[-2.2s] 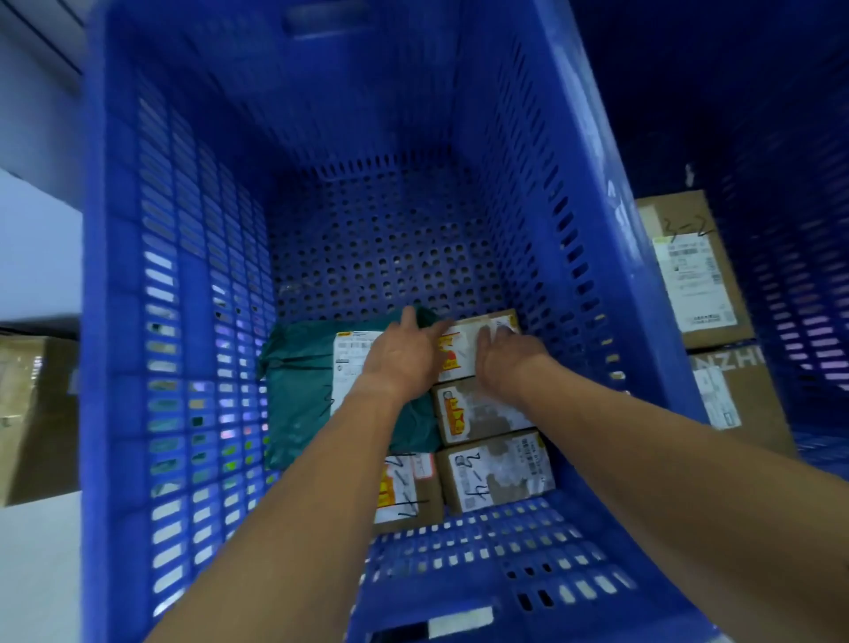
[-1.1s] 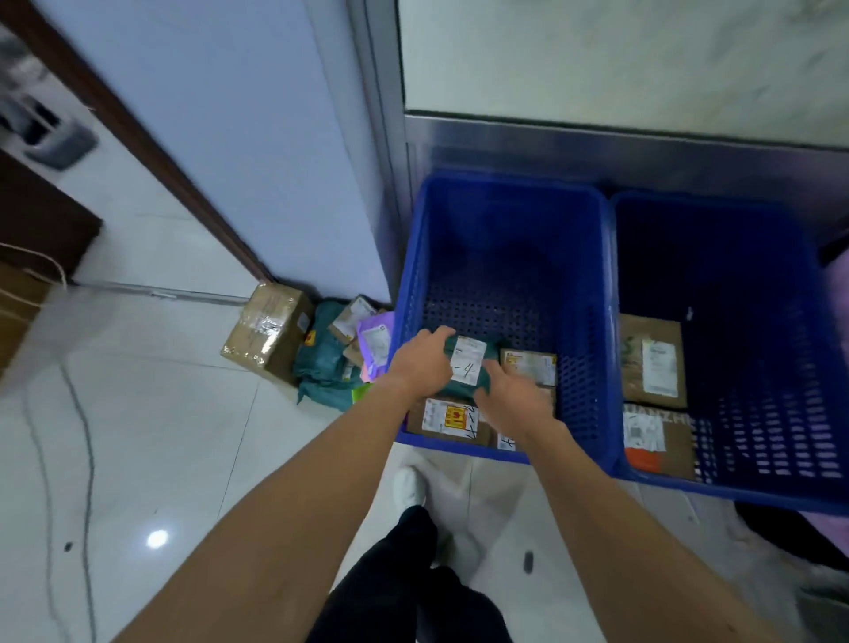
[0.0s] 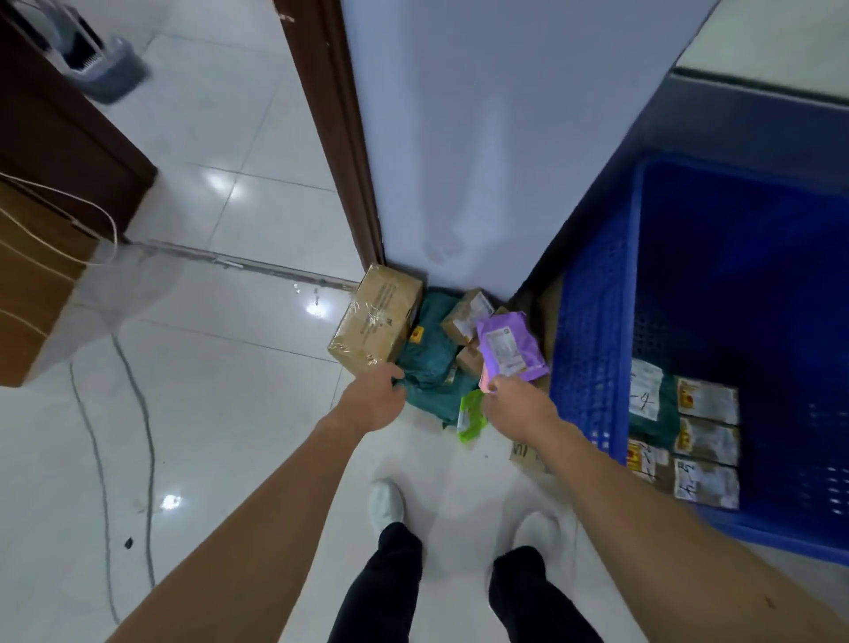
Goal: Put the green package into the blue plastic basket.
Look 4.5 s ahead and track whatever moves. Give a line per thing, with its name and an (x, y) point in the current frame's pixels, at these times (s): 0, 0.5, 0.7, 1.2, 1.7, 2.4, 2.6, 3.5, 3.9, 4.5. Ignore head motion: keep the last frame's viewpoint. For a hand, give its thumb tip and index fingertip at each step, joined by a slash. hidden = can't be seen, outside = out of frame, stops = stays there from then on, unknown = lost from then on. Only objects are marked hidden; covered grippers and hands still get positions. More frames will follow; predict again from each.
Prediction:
green package with yellow sticker: (428, 338) (428, 338) (428, 338) (429, 340) (441, 340) (479, 342) (517, 344) (783, 396) outside outside
left hand: (399, 387)/(400, 375) (415, 381)/(413, 380) (422, 375)/(416, 383) (417, 380)/(416, 381) (447, 356)/(444, 372) (497, 343)/(505, 363) (541, 335)/(545, 359) outside/(848, 610) outside outside
right hand: (486, 396)/(490, 393) (456, 388)/(461, 393) (447, 386)/(453, 384) (438, 380)/(443, 374) (455, 384)/(458, 376) (502, 376)/(493, 368) (553, 371)/(541, 377) (780, 430)/(741, 433) outside outside

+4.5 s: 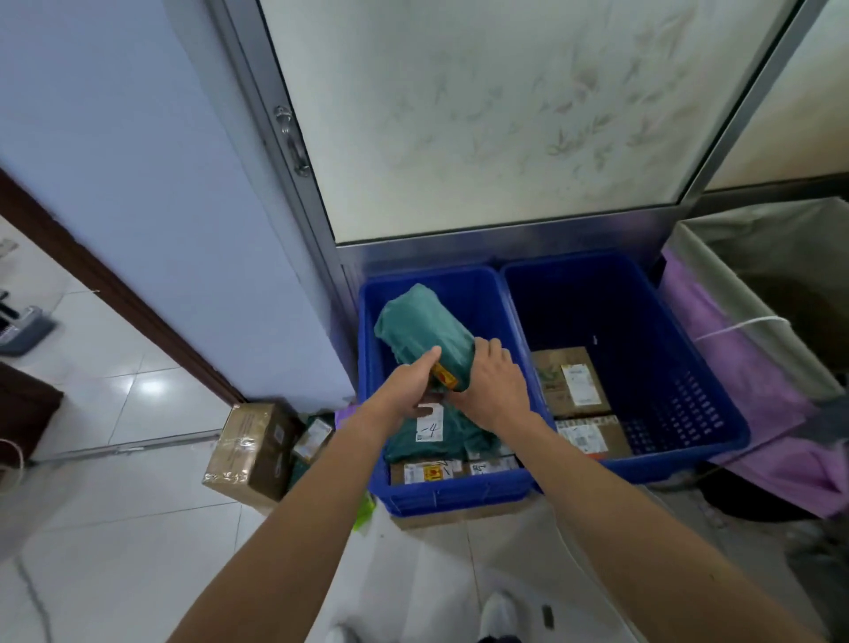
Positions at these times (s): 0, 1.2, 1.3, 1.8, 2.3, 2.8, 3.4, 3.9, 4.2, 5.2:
green package with yellow sticker: (427, 338) (380, 337) (379, 334) (403, 324) (417, 328) (417, 330) (426, 313) (426, 365) (423, 384) (420, 388)
left hand: (442, 349)/(449, 373) (387, 321)/(382, 330) (386, 317)/(383, 327) (409, 306)/(407, 317) (420, 305)/(420, 320) (405, 309)/(401, 328) (403, 313)/(393, 326) (410, 360)/(391, 362) (412, 381)/(402, 394) (411, 394)/(384, 385)
right hand: (438, 391)/(475, 344) (437, 318)/(461, 312) (431, 317)/(454, 318) (420, 281)/(421, 326) (420, 288)/(423, 315) (424, 288)/(427, 314) (432, 304)/(438, 315) (450, 365)/(460, 368) (443, 389)/(457, 389) (439, 395)/(459, 386)

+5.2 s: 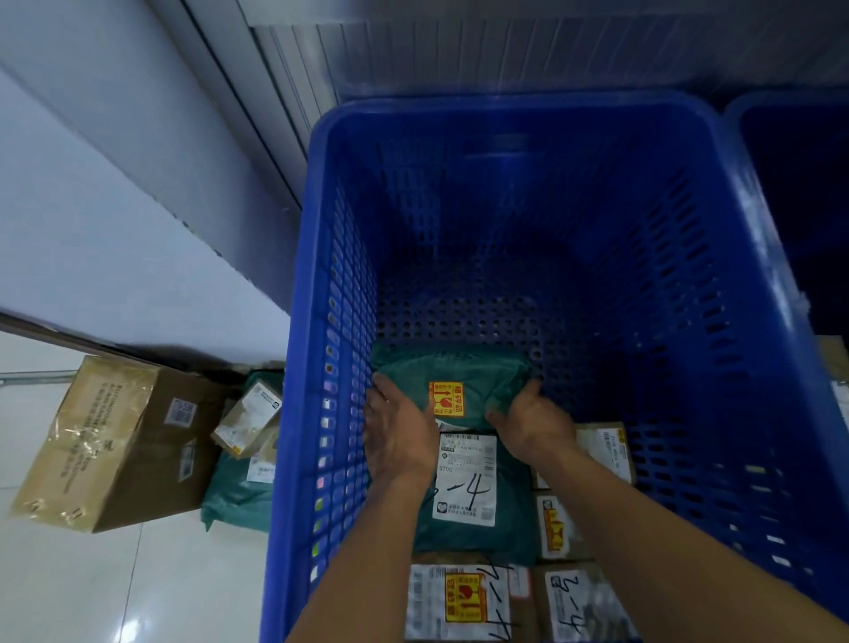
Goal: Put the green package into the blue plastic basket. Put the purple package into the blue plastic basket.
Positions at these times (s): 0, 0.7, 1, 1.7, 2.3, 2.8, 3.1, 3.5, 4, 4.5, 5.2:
purple package: (305, 432) (305, 432) (305, 432) (305, 432) (305, 432) (305, 432) (305, 432) (305, 432) (311, 430) (262, 433) outside
left hand: (429, 401)/(370, 371) (472, 549)/(418, 470) outside/(343, 618) unknown
right hand: (491, 405)/(532, 384) (507, 559)/(592, 526) outside unknown

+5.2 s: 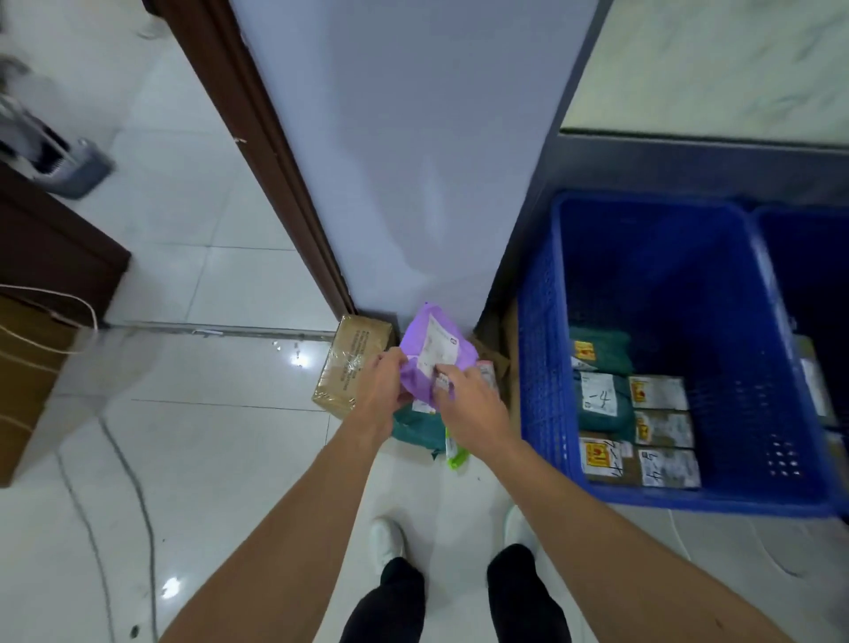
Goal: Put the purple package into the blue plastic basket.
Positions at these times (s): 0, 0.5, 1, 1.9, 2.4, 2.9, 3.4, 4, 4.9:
purple package: (435, 350) (460, 319) (636, 370) (827, 408) (729, 371) (647, 415) (610, 445) (616, 443) (620, 438)
left hand: (403, 363)/(410, 363) (456, 330)/(448, 331) (617, 362)/(612, 346) (766, 382)/(770, 376) (672, 344)/(678, 342) (607, 384)/(597, 390) (573, 421)/(556, 424) (586, 417)/(564, 419) (683, 413)/(647, 415)
right hand: (441, 384)/(437, 370) (459, 369)/(457, 345) (705, 373)/(732, 321) outside (799, 367)/(774, 367) (693, 406)/(684, 416) (644, 426)/(637, 434) (654, 415)/(664, 417) (740, 426)/(770, 444)

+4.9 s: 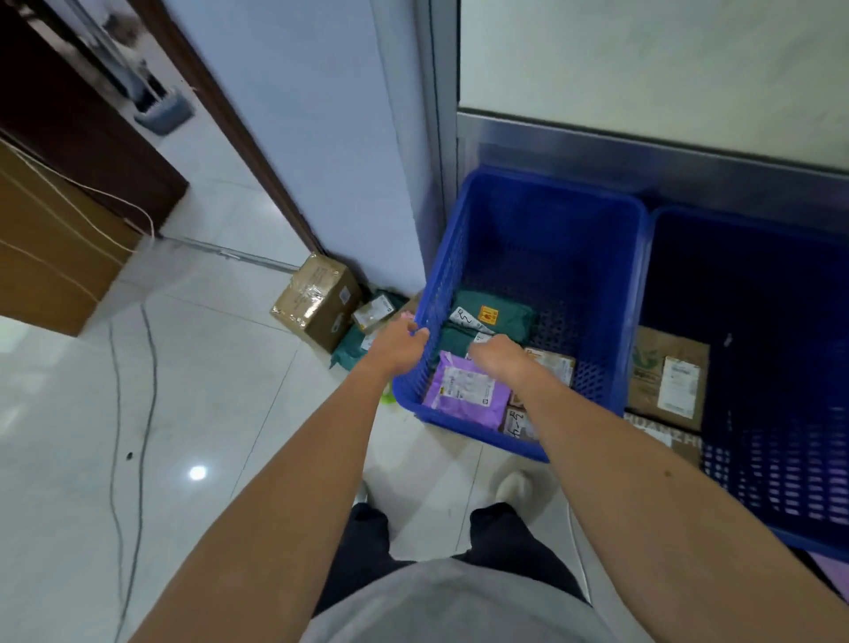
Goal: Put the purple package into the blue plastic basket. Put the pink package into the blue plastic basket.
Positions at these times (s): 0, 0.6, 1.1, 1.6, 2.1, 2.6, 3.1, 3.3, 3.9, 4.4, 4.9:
pink package: (404, 335) (404, 335) (404, 335) (404, 335) (405, 334) (406, 336) (383, 313) (364, 294) (305, 251) (394, 275) (498, 313)
left hand: (427, 329)/(418, 333) (280, 319)/(284, 325) (304, 306)/(308, 312) (354, 316)/(354, 322) (385, 336)/(391, 339) (395, 335)/(398, 340) (373, 311)/(375, 312) (354, 296)/(362, 295) (307, 239)/(312, 244) (377, 253)/(379, 248) (459, 307)/(463, 301)
right hand: (475, 351)/(483, 365) (331, 334)/(345, 352) (349, 338)/(354, 348) (379, 339)/(382, 347) (404, 344)/(418, 342) (405, 339)/(418, 341) (393, 319)/(395, 317) (371, 300)/(377, 300) (323, 263)/(318, 255) (424, 278)/(415, 266) (531, 334)/(532, 331)

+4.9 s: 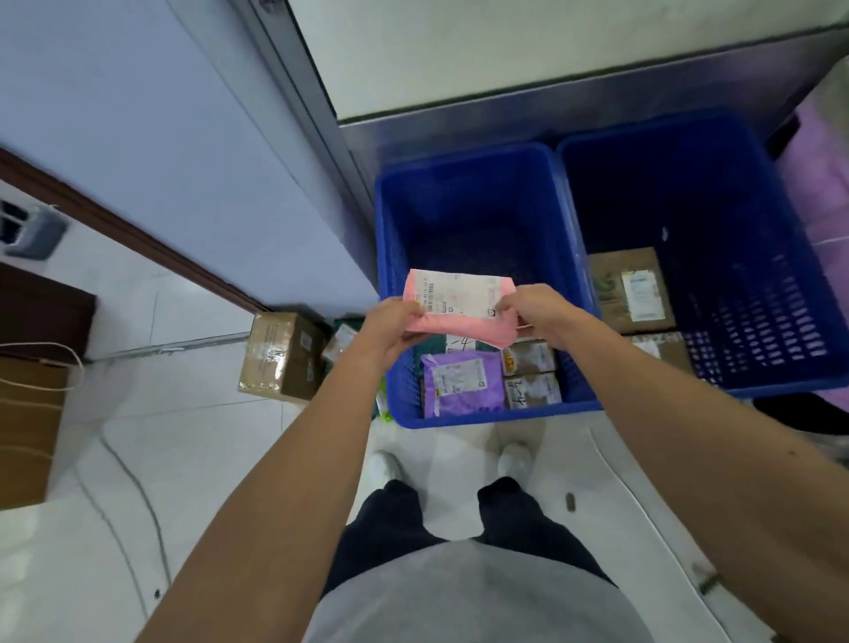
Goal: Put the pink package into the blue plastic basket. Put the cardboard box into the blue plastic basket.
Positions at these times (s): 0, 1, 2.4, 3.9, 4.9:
pink package: (460, 306) (471, 380) (462, 384) stops
cardboard box marked 2-2: (359, 335) (359, 335) (359, 335) (374, 345) (357, 346)
left hand: (422, 315)/(423, 307) (446, 381)/(449, 384) (359, 367)/(364, 367) (347, 359)/(350, 353) (337, 352)/(341, 349)
right hand: (499, 312)/(499, 308) (487, 370)/(496, 370) (409, 349)/(418, 360) (388, 357)/(405, 355) (366, 343)/(380, 351)

